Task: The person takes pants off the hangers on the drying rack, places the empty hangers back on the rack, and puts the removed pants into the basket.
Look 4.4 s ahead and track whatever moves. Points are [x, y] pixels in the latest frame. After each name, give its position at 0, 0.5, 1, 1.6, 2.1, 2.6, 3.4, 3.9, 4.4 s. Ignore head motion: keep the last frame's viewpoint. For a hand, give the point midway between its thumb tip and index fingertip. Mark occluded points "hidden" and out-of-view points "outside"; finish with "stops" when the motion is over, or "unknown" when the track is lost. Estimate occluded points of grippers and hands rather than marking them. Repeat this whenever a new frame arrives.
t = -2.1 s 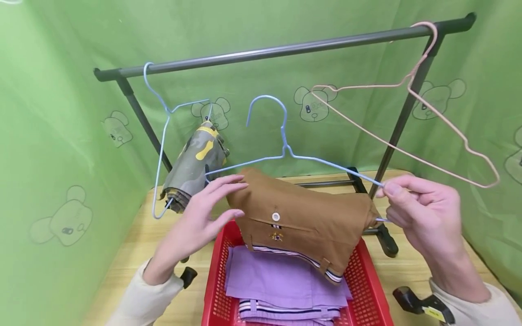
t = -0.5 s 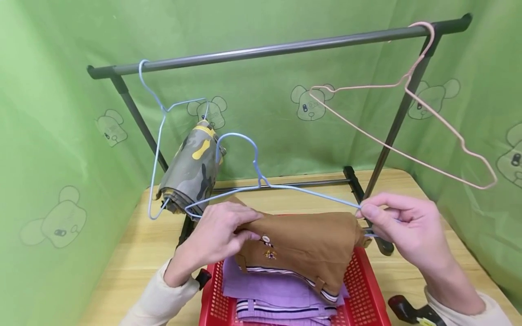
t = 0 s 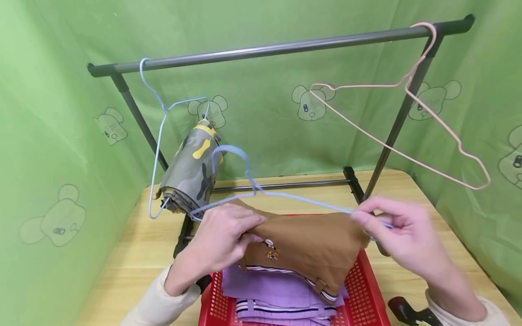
brown pants: [303, 251] [303, 251] [307, 254] [313, 258] [307, 260] [298, 257] [295, 255] [294, 256] [297, 261]
light blue wire hanger: [258, 190] [264, 190] [275, 187] [301, 181] [320, 168] [338, 109] [326, 86] [329, 93] [328, 95]
left hand: [278, 227] [278, 228] [275, 231] [273, 236] [273, 234] [269, 234] [268, 232] [267, 234] [270, 236]
right hand: [366, 219] [366, 220] [371, 218] [397, 217] [414, 212] [424, 169] [392, 135] [387, 151] [406, 153]

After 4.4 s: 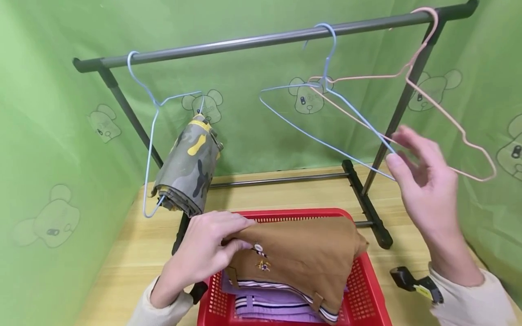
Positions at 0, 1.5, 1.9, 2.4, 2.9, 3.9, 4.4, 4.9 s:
brown pants: [295, 258] [287, 258] [286, 267] [285, 272] [286, 274] [290, 273] stops
left hand: [267, 233] [269, 232] [273, 235] [278, 237] [282, 237] [275, 237] [272, 240] [269, 245]
right hand: [406, 146] [330, 238] [332, 236] [330, 239] [327, 243] [390, 177] [396, 153] [393, 150]

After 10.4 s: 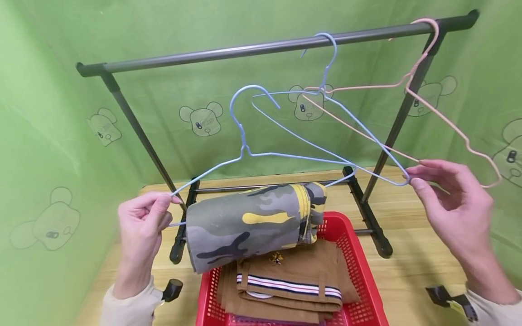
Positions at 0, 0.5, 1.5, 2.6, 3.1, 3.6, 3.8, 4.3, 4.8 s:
light blue wire hanger: [245, 153] [257, 156] [280, 167] [285, 170] [287, 171] [287, 170] [287, 170] [294, 181] [284, 177]
camouflage pants: [254, 224] [263, 224] [274, 234] [275, 239] [275, 240] [275, 238] [275, 238] [275, 234] [275, 233]
left hand: [190, 197] [200, 199] [216, 202] [219, 205] [223, 208] [223, 209] stops
right hand: [427, 176] [407, 190] [327, 214] [319, 217] [324, 213] [326, 211] [327, 210] [327, 211] [334, 214]

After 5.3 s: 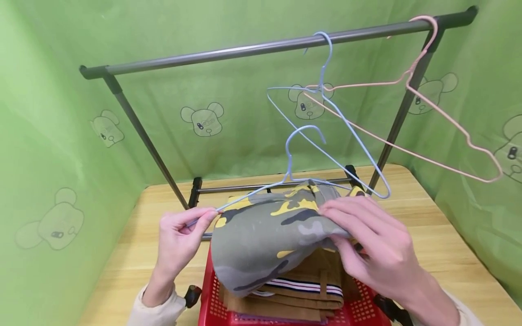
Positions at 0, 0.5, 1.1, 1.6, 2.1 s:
light blue wire hanger: [289, 178] [254, 155] [196, 120] [174, 104] [181, 108]
camouflage pants: [277, 235] [296, 245] stops
left hand: [229, 213] [209, 202] [173, 182] [164, 164] [174, 170]
right hand: [339, 217] [368, 229] [360, 225] [358, 223] [359, 216]

